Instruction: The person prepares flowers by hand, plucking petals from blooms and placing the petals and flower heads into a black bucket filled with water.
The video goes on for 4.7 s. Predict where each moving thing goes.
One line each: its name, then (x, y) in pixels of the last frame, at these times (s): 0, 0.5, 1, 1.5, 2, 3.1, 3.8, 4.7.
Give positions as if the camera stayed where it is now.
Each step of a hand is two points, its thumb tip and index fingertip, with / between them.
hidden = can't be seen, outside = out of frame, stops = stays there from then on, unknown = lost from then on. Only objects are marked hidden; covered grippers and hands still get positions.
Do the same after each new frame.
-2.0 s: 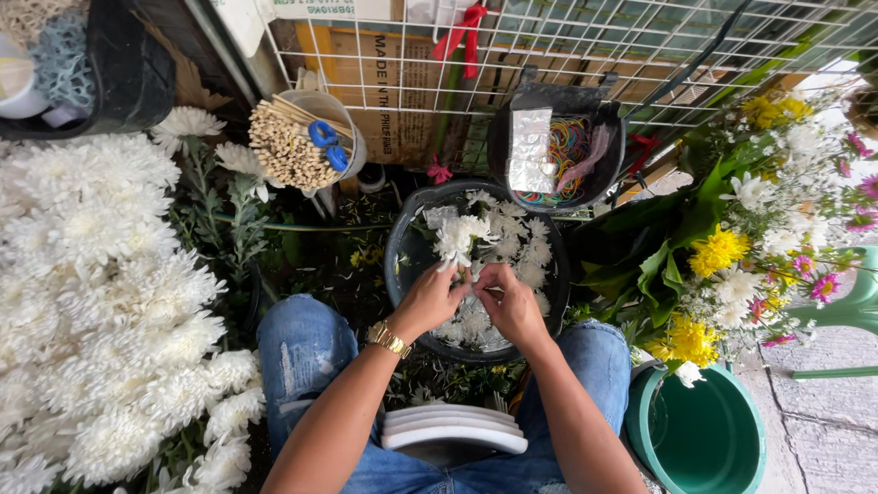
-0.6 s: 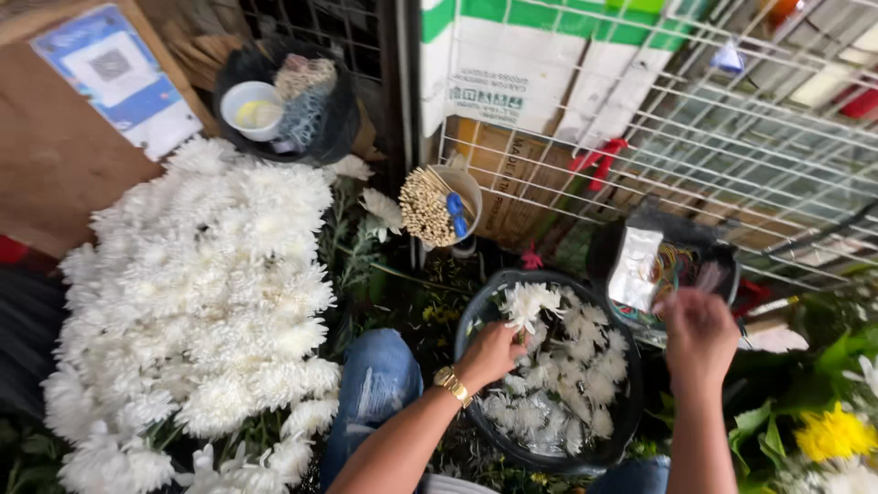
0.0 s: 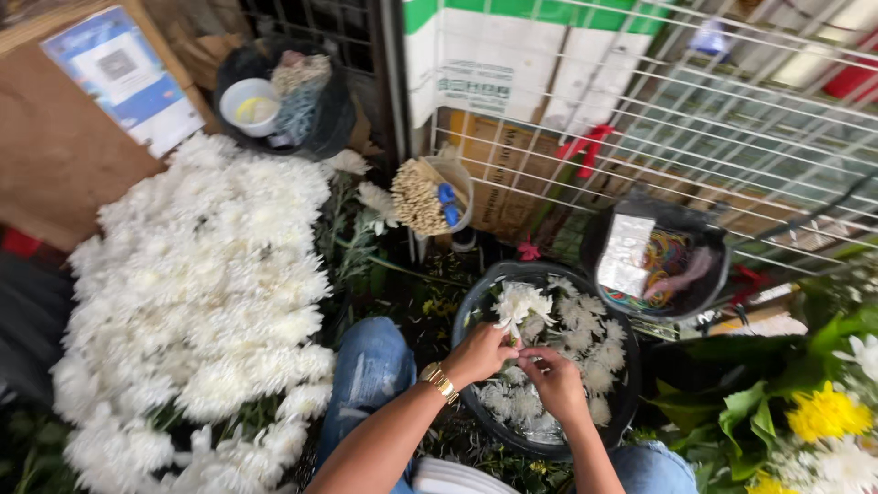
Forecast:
white chrysanthemum sprig: (521, 306) (530, 318) (536, 316) (524, 308) (500, 307) (498, 302) (529, 323) (517, 322)
green rubber band: hidden hidden (533, 352) (499, 332) (436, 296) hidden hidden hidden
left hand: (518, 351)/(516, 351) (522, 363)/(508, 358) (529, 361)/(514, 355) (519, 349)/(514, 351) (495, 333)/(483, 328) (505, 347)/(502, 347) (525, 360)/(515, 351) (521, 369)/(505, 360)
right hand: (520, 360)/(518, 355) (527, 362)/(527, 357) (530, 358)/(531, 356) (562, 343)/(551, 336) (527, 309)/(456, 270) (569, 353)/(538, 342) (533, 356)/(534, 354) (538, 361)/(538, 360)

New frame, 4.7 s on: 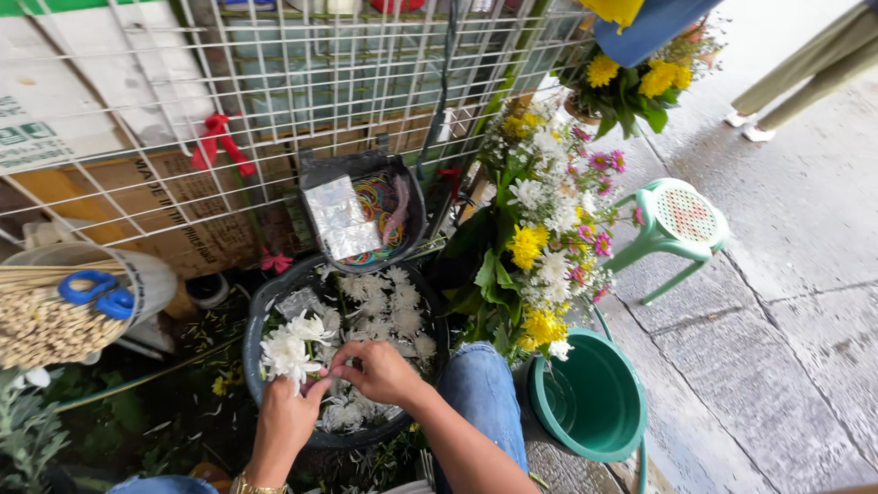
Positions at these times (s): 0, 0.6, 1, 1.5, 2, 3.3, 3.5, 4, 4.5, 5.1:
white chrysanthemum sprig: (294, 350) (279, 350) (295, 349) (295, 352) (310, 346) (295, 333) (312, 337) (318, 340) (174, 381) (259, 338)
thin wooden stick: hidden hidden hidden hidden hidden hidden hidden hidden (319, 363) (370, 432)
left hand: (331, 385)/(312, 389) (320, 377)/(313, 371) (327, 375)/(319, 372) (335, 378)/(333, 377) (342, 377)/(337, 376) (326, 378)/(312, 382) (340, 383)/(322, 383) (334, 389)/(324, 387) (263, 368)/(253, 367) (326, 383)/(318, 374)
right hand: (332, 372)/(333, 370) (343, 360)/(342, 353) (276, 340)/(265, 334) (64, 290)/(56, 279) (67, 314)/(74, 308) (339, 370)/(343, 363) (338, 371)/(340, 366) (327, 379)/(330, 369) (377, 348)/(374, 349) (351, 310)/(357, 311)

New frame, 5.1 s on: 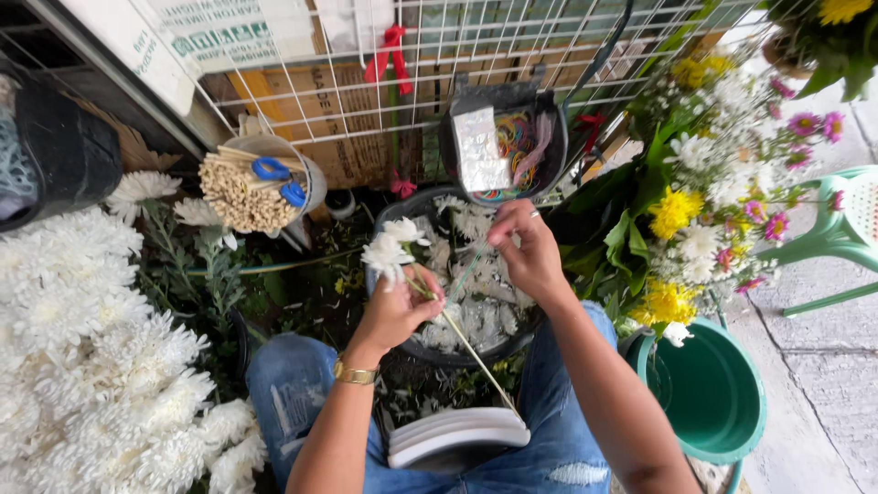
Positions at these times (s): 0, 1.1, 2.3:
white chrysanthemum sprig: (394, 251) (436, 263) (476, 248)
thin wooden stick: (476, 358) (444, 349) hidden
left hand: (444, 305)/(438, 295) (444, 312)/(453, 286) (450, 286)/(463, 288)
right hand: (479, 243)/(484, 245) (486, 271)/(490, 265) (443, 285)/(455, 294)

